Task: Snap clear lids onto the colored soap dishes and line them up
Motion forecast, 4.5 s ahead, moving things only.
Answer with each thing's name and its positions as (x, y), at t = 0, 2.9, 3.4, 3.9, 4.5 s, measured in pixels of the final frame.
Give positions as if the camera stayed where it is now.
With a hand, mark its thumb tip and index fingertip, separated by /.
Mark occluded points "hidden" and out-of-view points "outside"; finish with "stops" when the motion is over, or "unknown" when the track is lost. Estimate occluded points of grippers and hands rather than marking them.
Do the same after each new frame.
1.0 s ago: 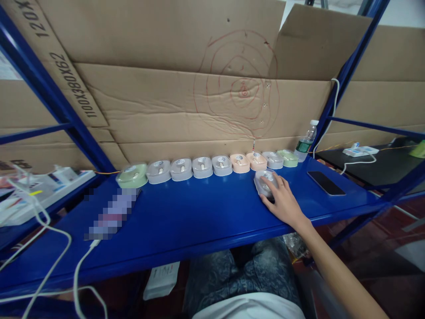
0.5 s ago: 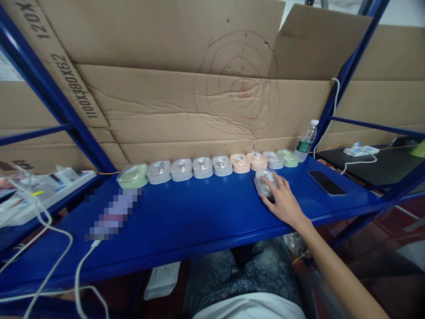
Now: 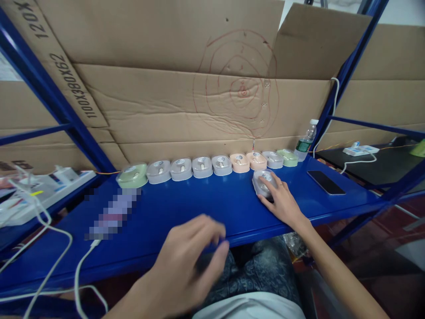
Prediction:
gray soap dish with clear lid: (264, 183) (102, 181) stops
right hand: (260, 194)/(259, 178) (239, 212)/(236, 193) (240, 211)/(237, 192) (285, 162)/(288, 149) (286, 166)/(296, 158)

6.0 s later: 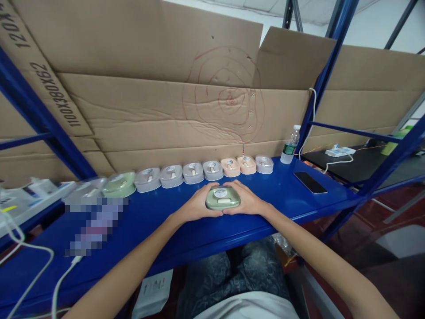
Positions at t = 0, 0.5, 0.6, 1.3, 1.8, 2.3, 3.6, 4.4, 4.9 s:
green soap dish tray: (222, 199) (223, 199) (223, 199) (223, 199) (223, 198) (223, 197) (221, 196) (220, 191) (239, 170)
clear oval lid: (222, 194) (223, 193) (222, 194) (256, 178) (255, 183) stops
left hand: (222, 214)/(221, 186) (222, 214)/(220, 186) (222, 214)/(221, 186) (223, 215)/(220, 189) (223, 215)/(221, 189) (223, 214)/(221, 188) (220, 211)/(219, 183) (220, 211)/(213, 176) (218, 213)/(215, 178)
right hand: (223, 216)/(220, 187) (224, 214)/(223, 186) (224, 214)/(223, 186) (256, 186)/(259, 171) (258, 184)/(258, 172) (260, 167)/(265, 160) (227, 206)/(222, 178) (222, 193)/(220, 183) (250, 160)/(237, 165)

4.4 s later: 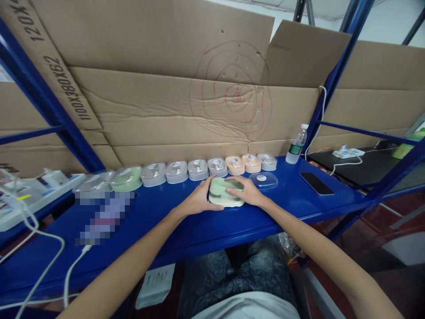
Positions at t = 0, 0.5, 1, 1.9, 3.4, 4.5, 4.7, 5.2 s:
green soap dish tray: (226, 189) (244, 168) (235, 173) (225, 190) (226, 193) (223, 193) stops
clear oval lid: (264, 181) (264, 181) (264, 181) (264, 181) (260, 180) (217, 190) stops
left hand: (224, 208)/(218, 173) (222, 210)/(220, 175) (221, 209)/(219, 175) (222, 208)/(216, 174) (223, 208)/(222, 183) stops
right hand: (226, 191)/(225, 181) (256, 158)/(242, 163) (240, 174)/(235, 173) (225, 201)/(222, 184) (254, 188)/(253, 174) (217, 201)/(216, 182) stops

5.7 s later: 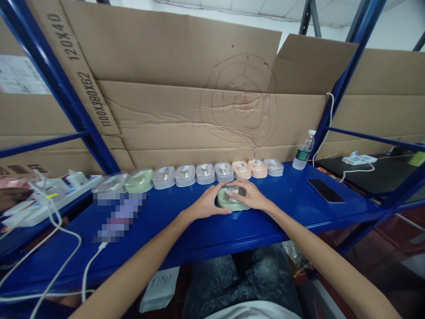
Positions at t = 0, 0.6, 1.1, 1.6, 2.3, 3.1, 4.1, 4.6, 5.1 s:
green soap dish tray: (233, 199) (233, 200) (232, 199) (232, 199) (281, 189) (284, 189) (306, 189) (314, 188) (315, 189)
clear oval lid: (233, 192) (233, 193) (232, 193) (232, 193) (282, 184) (284, 185) (307, 185) (315, 184) (315, 184)
left hand: (232, 213)/(231, 184) (232, 213)/(231, 184) (232, 213)/(230, 189) (233, 214)/(230, 185) (232, 213)/(230, 189) (232, 213)/(230, 194) stops
right hand: (227, 196)/(225, 187) (230, 194)/(227, 185) (229, 204)/(228, 186) (230, 210)/(228, 187) (276, 194)/(286, 180) (277, 186)/(289, 179) (302, 187)/(320, 183) (311, 186)/(325, 185) (303, 175)/(315, 166)

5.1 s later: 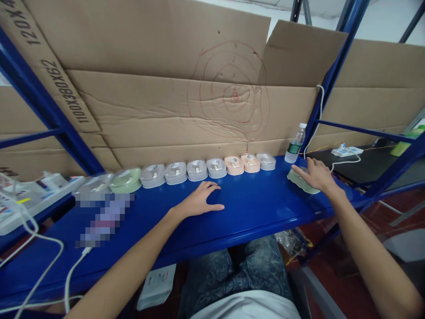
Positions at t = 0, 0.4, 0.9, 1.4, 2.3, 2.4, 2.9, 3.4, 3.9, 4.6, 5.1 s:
gray soap dish tray: (266, 162) (263, 161) (267, 175) (222, 196) (223, 196) (223, 196) (223, 196) (222, 196) (225, 181) (223, 193) (223, 195)
clear oval lid: (266, 158) (263, 157) (267, 171) (221, 191) (246, 177) (248, 180) (242, 182) (248, 180) stops
left hand: (225, 208)/(223, 190) (225, 208)/(223, 190) (223, 206)/(222, 189) (224, 208)/(222, 181) (224, 212)/(221, 182) (223, 213)/(222, 186) (222, 212)/(223, 184) (221, 212)/(223, 183) (221, 214)/(220, 178) stops
right hand: (294, 168)/(305, 159) (263, 171)/(265, 159) (271, 182)/(272, 177) (225, 208)/(222, 190) (244, 181)/(243, 171) (246, 183)/(245, 172) (237, 190)/(235, 174) (222, 209)/(217, 190) (231, 185)/(229, 173) (223, 203)/(221, 185) (222, 207)/(219, 188)

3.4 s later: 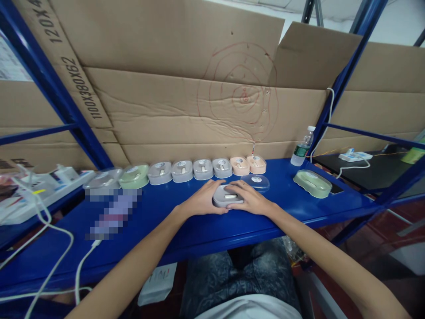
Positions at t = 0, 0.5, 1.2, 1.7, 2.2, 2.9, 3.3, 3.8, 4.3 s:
gray soap dish tray: (228, 196) (233, 181) (230, 193) (230, 195) stops
right hand: (228, 209)/(223, 189) (238, 185)/(236, 174) (230, 203)/(228, 184) (228, 207)/(226, 188) (228, 208)/(225, 189) (227, 209)/(225, 190) (227, 210)/(225, 191) (229, 207)/(225, 188) (257, 192)/(255, 179)

